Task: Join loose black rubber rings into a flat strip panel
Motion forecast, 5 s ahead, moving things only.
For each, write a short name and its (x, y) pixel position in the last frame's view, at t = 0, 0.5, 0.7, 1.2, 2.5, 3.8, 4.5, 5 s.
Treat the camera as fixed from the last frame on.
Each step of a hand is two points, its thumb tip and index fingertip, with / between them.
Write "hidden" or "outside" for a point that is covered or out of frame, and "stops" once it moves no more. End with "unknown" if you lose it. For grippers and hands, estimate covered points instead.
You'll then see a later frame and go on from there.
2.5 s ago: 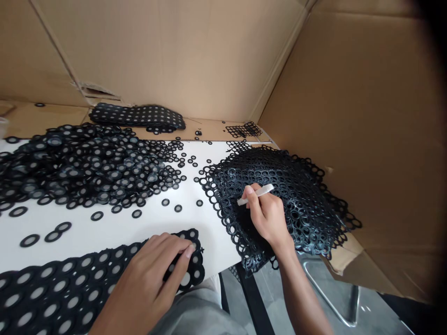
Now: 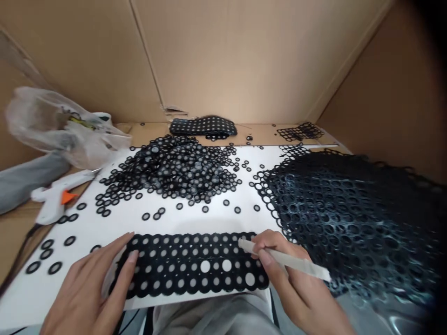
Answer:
white pen-shaped tool: (283, 259) (191, 281) (169, 278) (172, 281) (163, 282) (170, 288) stops
black rubber ring strip panel: (192, 264) (185, 263) (181, 263) (181, 262) (190, 263) (185, 261) stops
left hand: (129, 269)/(130, 242) (126, 279)/(123, 252) (121, 272)/(113, 249) (130, 266)/(125, 272) (123, 269)/(120, 278) (117, 267)/(112, 280) (118, 272)/(113, 286) (118, 272)/(115, 283)
right hand: (262, 252)/(256, 258) (182, 288)/(169, 285) (170, 280)/(158, 276) (170, 280)/(163, 282) (163, 292)/(149, 301) (172, 284)/(159, 297) (171, 286)/(159, 300) (176, 281)/(164, 297)

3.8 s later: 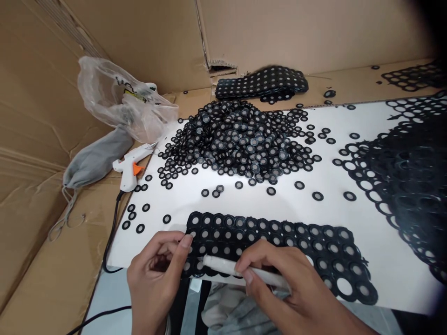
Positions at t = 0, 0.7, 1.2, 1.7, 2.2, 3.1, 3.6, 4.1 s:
white pen-shaped tool: (248, 272) (247, 272) (251, 274) (247, 273) (244, 274) (244, 274) (260, 270) (256, 268)
left hand: (186, 236)/(183, 245) (188, 241)/(186, 252) (188, 240)/(187, 249) (190, 241)/(188, 250) (188, 242)/(186, 252) (189, 240)/(187, 251) (191, 236)/(188, 243) (199, 239)/(187, 242)
right hand: (249, 268)/(237, 278) (249, 270)/(237, 280) (255, 267)/(244, 280) (251, 272)/(238, 283) (247, 272)/(232, 279) (247, 274)/(232, 279) (266, 270)/(253, 283) (259, 270)/(246, 279)

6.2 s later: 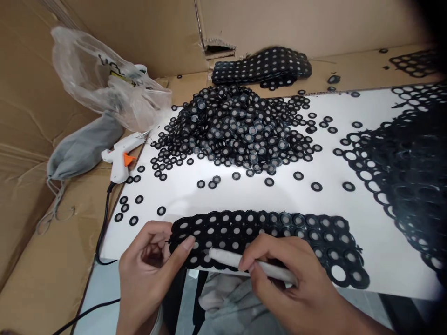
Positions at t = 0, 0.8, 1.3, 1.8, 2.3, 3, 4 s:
right hand: (256, 263)/(242, 277) (260, 263)/(248, 281) (258, 264)/(248, 281) (261, 266)/(254, 283) (255, 264)/(244, 277) (258, 267)/(248, 281) (258, 264)/(246, 278)

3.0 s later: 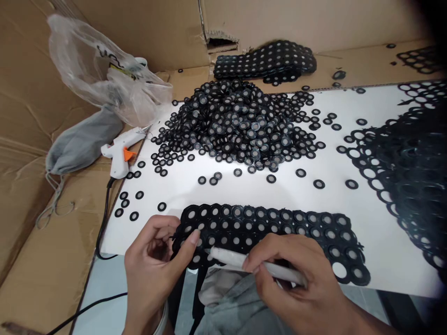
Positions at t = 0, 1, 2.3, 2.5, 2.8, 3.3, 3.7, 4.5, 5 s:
white pen-shaped tool: (257, 266) (257, 267) (255, 268) (259, 269) (256, 268) (276, 265) (284, 270) (277, 254) (270, 256)
left hand: (191, 229)/(178, 235) (191, 229)/(177, 237) (191, 230)/(176, 239) (191, 228)/(176, 236) (191, 228)/(176, 237) (191, 227)/(178, 229) (194, 225)/(187, 221) (191, 222)/(180, 220) (191, 223)/(182, 221)
right hand: (259, 263)/(249, 276) (259, 260)/(248, 273) (259, 267)/(244, 279) (262, 268)/(251, 281) (259, 268)/(247, 280) (270, 259)/(266, 275) (279, 263)/(276, 280) (285, 247)/(276, 259) (274, 249)/(264, 259)

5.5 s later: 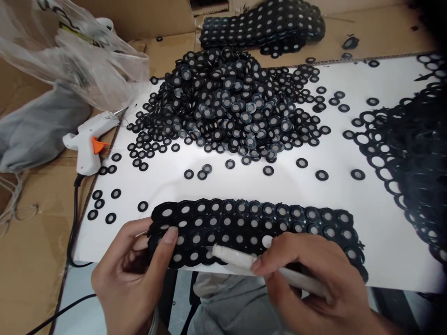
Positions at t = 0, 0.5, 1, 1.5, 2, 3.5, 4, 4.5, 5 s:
white pen-shaped tool: (271, 270) (274, 275) (266, 271) (279, 287) (274, 275) (275, 276) (303, 285) (297, 268) (297, 261)
black rubber ring strip panel: (255, 237) (256, 239) (255, 237) (255, 236) (254, 237) (246, 236) (239, 232) (228, 232) (226, 229)
left hand: (172, 226)/(162, 226) (172, 226)/(164, 227) (173, 228)/(160, 227) (192, 230)/(179, 232) (190, 229)/(177, 240) (196, 247)/(176, 262) (200, 239)/(183, 246) (191, 238)/(173, 241) (195, 247)/(179, 237)
right hand: (280, 260)/(266, 278) (276, 268)/(264, 286) (266, 269)/(252, 288) (263, 272)/(244, 280) (260, 266)/(248, 253) (259, 260)/(236, 249) (281, 266)/(257, 251) (273, 259)/(254, 247) (280, 252)/(258, 249)

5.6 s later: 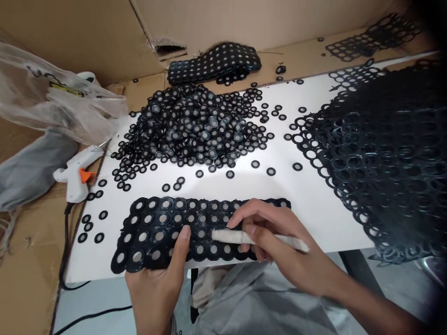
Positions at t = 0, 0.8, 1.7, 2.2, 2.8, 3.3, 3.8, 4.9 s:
white pen-shaped tool: (260, 239) (275, 238) (284, 239) (285, 233) (298, 236) (290, 240) (284, 250) (346, 233)
black rubber ring strip panel: (203, 232) (198, 229) (192, 228) (203, 227) (214, 224) (213, 223) (212, 222) (228, 212)
left hand: (185, 226)/(164, 219) (183, 224)/(152, 212) (173, 228)/(154, 220) (192, 235)/(179, 220) (223, 229)/(212, 221) (223, 229)/(211, 224) (222, 230)/(206, 229) (248, 217)/(222, 209)
right hand: (247, 221)/(228, 230) (257, 222)/(249, 243) (270, 220)/(264, 240) (271, 218)/(263, 233) (274, 217)/(284, 249) (262, 228)/(272, 247) (256, 241)/(265, 258) (320, 201)/(321, 240)

